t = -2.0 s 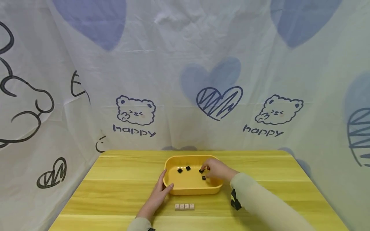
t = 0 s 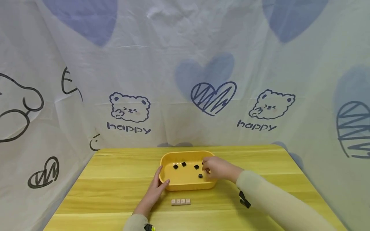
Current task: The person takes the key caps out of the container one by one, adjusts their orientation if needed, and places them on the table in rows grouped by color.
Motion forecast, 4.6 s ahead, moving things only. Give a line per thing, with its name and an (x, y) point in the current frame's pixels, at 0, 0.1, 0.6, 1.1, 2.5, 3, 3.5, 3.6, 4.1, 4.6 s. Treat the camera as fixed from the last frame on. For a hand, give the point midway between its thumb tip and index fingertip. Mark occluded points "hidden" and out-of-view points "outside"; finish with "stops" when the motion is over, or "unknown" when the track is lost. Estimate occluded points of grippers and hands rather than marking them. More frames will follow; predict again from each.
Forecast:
pale pink keycap: (208, 172) (208, 172) (200, 181) (193, 194) (192, 200) stops
right hand: (205, 171) (203, 171) (197, 178) (193, 192) (191, 198) (193, 194) (198, 177) (198, 175) stops

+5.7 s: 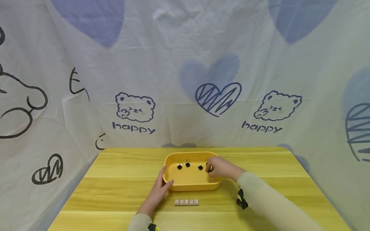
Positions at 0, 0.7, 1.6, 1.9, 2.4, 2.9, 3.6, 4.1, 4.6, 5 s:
black keycap: (209, 170) (200, 178) (179, 203) (177, 208) stops
right hand: (205, 170) (196, 176) (177, 200) (175, 205) (173, 209) (177, 205) (192, 182) (199, 169) stops

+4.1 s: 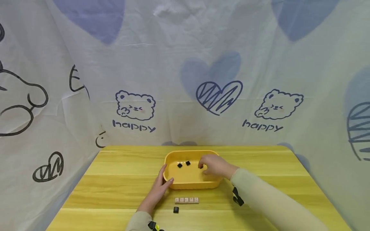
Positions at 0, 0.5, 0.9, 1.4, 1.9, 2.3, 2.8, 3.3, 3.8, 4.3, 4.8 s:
black keycap: (201, 167) (202, 167) (203, 169) (205, 174) (205, 172) (199, 172) (192, 179) (187, 193) (182, 205) (181, 208) (180, 208)
right hand: (199, 168) (200, 167) (201, 168) (202, 172) (202, 170) (196, 171) (189, 177) (184, 190) (181, 202) (181, 204) (180, 205)

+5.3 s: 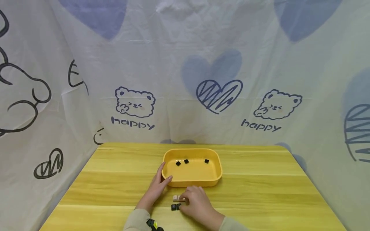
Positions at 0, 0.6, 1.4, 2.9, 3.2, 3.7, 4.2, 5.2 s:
black keycap: (206, 161) (206, 161) (207, 162) (211, 167) (210, 168) (203, 176) (194, 190) (184, 208)
right hand: (178, 200) (190, 174) (205, 163) (209, 164) (207, 167) (201, 174) (192, 187) (183, 203)

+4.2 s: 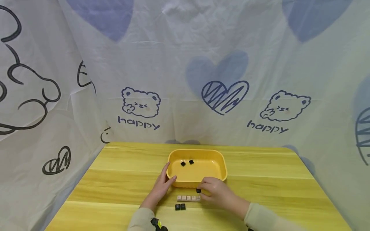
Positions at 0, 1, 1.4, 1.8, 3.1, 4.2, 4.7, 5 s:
black keycap: (198, 191) (189, 207) stops
right hand: (196, 188) (187, 203) (188, 203) (187, 203) (189, 190) (190, 164) (192, 166) (194, 168)

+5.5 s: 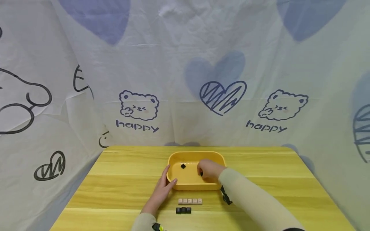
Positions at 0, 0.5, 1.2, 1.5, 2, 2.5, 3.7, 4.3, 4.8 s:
black keycap: (201, 174) (209, 170) (211, 174) (210, 180) (204, 200) (198, 205) (194, 209) stops
right hand: (199, 173) (206, 167) (207, 173) (206, 179) (201, 197) (196, 203) (192, 206) (192, 204) (192, 186)

